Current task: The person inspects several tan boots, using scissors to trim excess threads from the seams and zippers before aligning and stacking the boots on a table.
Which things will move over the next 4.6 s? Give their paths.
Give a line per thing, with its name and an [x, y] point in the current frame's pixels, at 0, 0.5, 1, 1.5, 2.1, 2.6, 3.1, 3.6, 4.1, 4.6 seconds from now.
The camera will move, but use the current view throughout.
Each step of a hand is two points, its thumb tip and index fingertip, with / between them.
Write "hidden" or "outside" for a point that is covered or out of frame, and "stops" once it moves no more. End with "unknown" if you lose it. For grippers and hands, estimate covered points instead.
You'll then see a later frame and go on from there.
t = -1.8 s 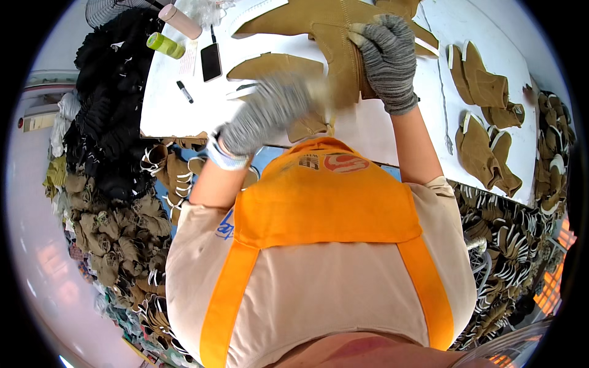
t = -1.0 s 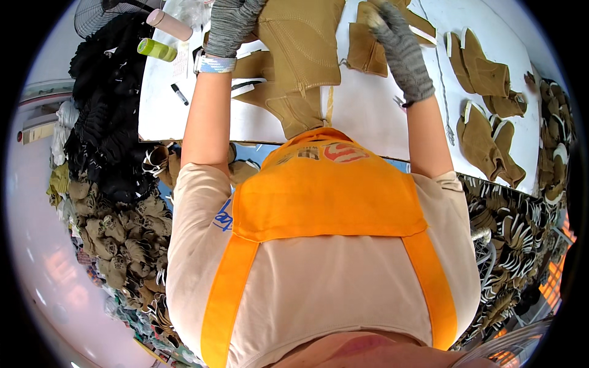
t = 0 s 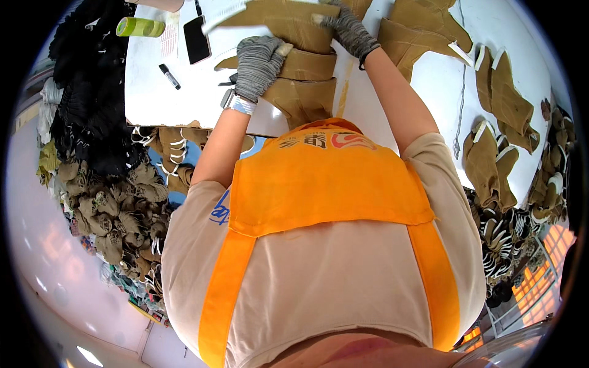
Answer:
tan suede boot: [290, 20] [309, 42] [316, 53] [316, 53] hidden hidden hidden hidden hidden hidden
tan suede boot: [357, 6] [357, 6] [357, 6] outside [524, 332] outside outside outside outside [333, 300]
left hand: [291, 48]/[281, 46] [296, 34]/[286, 17] [302, 42]/[285, 36] [301, 41]/[287, 34] outside [259, 78]/[284, 32] [276, 130]/[283, 64] [253, 126]/[271, 60] [287, 120]/[312, 76] [239, 182]/[279, 92]
right hand: [314, 18]/[317, 7] [332, 34]/[334, 34] [337, 25]/[345, 13] outside [367, 69]/[373, 36] [381, 99]/[388, 81] [386, 114]/[398, 102] [388, 132]/[390, 114] [396, 125]/[407, 118] [416, 174]/[425, 168]

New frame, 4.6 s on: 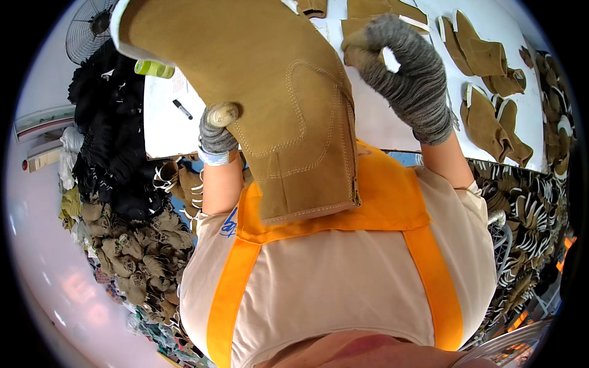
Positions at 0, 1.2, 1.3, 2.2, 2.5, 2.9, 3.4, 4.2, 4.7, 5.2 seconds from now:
tan suede boot: [267, 87] [266, 98] [267, 97] [276, 87] [282, 77] [281, 74] [284, 86] [290, 84] [290, 82] [309, 48]
left hand: [225, 113]/[254, 63] [269, 134]/[267, 100] [269, 133]/[267, 99] [261, 113]/[272, 85] [266, 106]/[277, 77] [258, 99]/[277, 68] [228, 105]/[260, 61] [244, 105]/[279, 66] [234, 82]/[265, 54] [258, 36]/[286, 33]
right hand: [356, 62]/[355, 48] [362, 81]/[365, 80] [361, 80]/[363, 78] [345, 83]/[347, 75] [344, 87]/[342, 74] [335, 75]/[338, 62] [343, 73]/[335, 65] [353, 59]/[352, 49] [391, 43]/[379, 48] [369, 57]/[356, 38]

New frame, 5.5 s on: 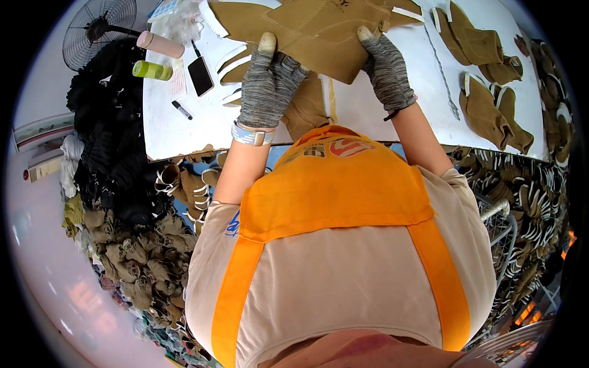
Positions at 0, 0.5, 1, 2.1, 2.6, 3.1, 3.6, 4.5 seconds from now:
tan suede boot: [313, 32] [316, 31] [324, 57] [333, 98] [328, 106] [329, 105] [326, 106] [321, 97]
small pink thread scissors: [414, 93] [414, 93] hidden [399, 88] [398, 70] [367, 82] [360, 85] hidden
left hand: [265, 40]/[287, 33] [296, 46]/[292, 32] [308, 44]/[299, 29] [348, 67]/[345, 62] [333, 69]/[338, 57] [346, 63]/[356, 49] [348, 68]/[360, 50] [319, 69]/[327, 46]
right hand: [362, 32]/[355, 30] [365, 34]/[364, 26] [341, 54]/[334, 44] [397, 94]/[406, 82] [396, 78]/[391, 58] [370, 94]/[368, 71] [367, 91]/[358, 69] [422, 63]/[423, 57]

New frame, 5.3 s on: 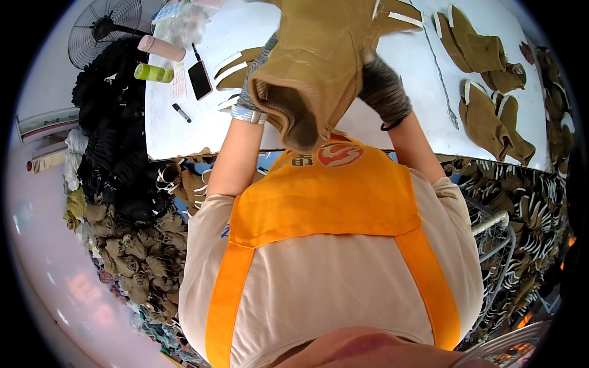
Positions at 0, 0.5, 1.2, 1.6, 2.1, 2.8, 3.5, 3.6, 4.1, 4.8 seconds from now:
tan suede boot: [318, 60] [339, 48] [311, 43] [319, 46] [306, 46] [312, 49] [314, 49] [308, 50] [309, 45] [303, 47]
small pink thread scissors: hidden [400, 95] [400, 95] [400, 95] [400, 95] [400, 95] [400, 95] [398, 88] [398, 43] [354, 45]
left hand: [292, 60]/[292, 38] [297, 78]/[303, 73] [332, 90]/[319, 72] [316, 84]/[316, 75] [304, 86]/[304, 75] [302, 87]/[311, 76] [272, 74]/[301, 66] [267, 77]/[297, 66] [279, 80]/[304, 64] [289, 83]/[310, 76]
right hand: [351, 53]/[339, 38] [387, 29]/[376, 19] [353, 49]/[358, 48] [350, 52]/[355, 45] [347, 54]/[349, 46] [372, 54]/[359, 45] [397, 81]/[409, 77] [395, 95]/[408, 92] [383, 56]/[384, 45] [349, 53]/[352, 38]

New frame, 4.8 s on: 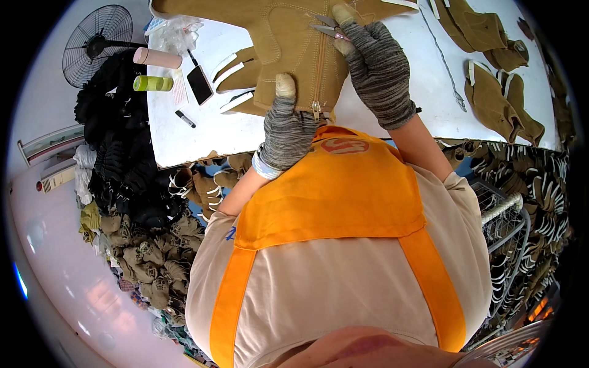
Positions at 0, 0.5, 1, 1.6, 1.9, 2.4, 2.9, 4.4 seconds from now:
tan suede boot: [294, 41] [296, 43] [298, 45] [300, 44] [292, 43] [292, 43] [296, 44] [302, 86]
small pink thread scissors: [337, 34] [334, 35] [343, 39] [339, 39] [337, 38] [338, 38] [348, 48] [339, 54]
left hand: [283, 81]/[307, 70] [287, 86]/[318, 80] [293, 87]/[312, 76] [277, 84]/[307, 72] [281, 86]/[304, 77] [280, 85]/[305, 72] [262, 80]/[297, 63] [312, 26]/[301, 17]
right hand: [343, 42]/[344, 26] [342, 44]/[337, 23] [349, 50]/[345, 25] [362, 39]/[352, 28] [328, 54]/[338, 44] [339, 50]/[343, 42] [342, 60]/[349, 54] [330, 51]/[328, 42]

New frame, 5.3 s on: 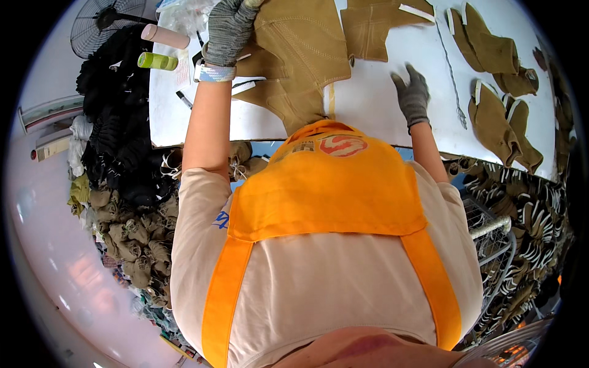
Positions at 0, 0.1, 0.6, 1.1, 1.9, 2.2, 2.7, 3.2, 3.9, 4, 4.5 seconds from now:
tan suede boot: [299, 37] [305, 40] [298, 43] [336, 34] [311, 31] [331, 36] [328, 39] [314, 39] [296, 42] [297, 44] [305, 43]
small pink thread scissors: [385, 78] [391, 82] [411, 98] [411, 98] [411, 98] [411, 98] [411, 98] [412, 92] [331, 83] stops
left hand: outside/[260, 8] outside/[271, 4] outside/[273, 2] [311, 29]/[308, 7] [281, 52]/[302, 54] [303, 69]/[306, 48] [301, 58]/[312, 76] [282, 60]/[306, 72] [296, 71]/[310, 86] [297, 72]/[311, 86] [297, 70]/[314, 78]
right hand: [394, 76]/[409, 65] [370, 62]/[372, 40] [340, 77]/[331, 61] [370, 31]/[385, 18] [318, 84]/[323, 64] [326, 81]/[323, 66] [345, 87]/[339, 75] [410, 95]/[417, 92] [340, 94]/[337, 67] stops

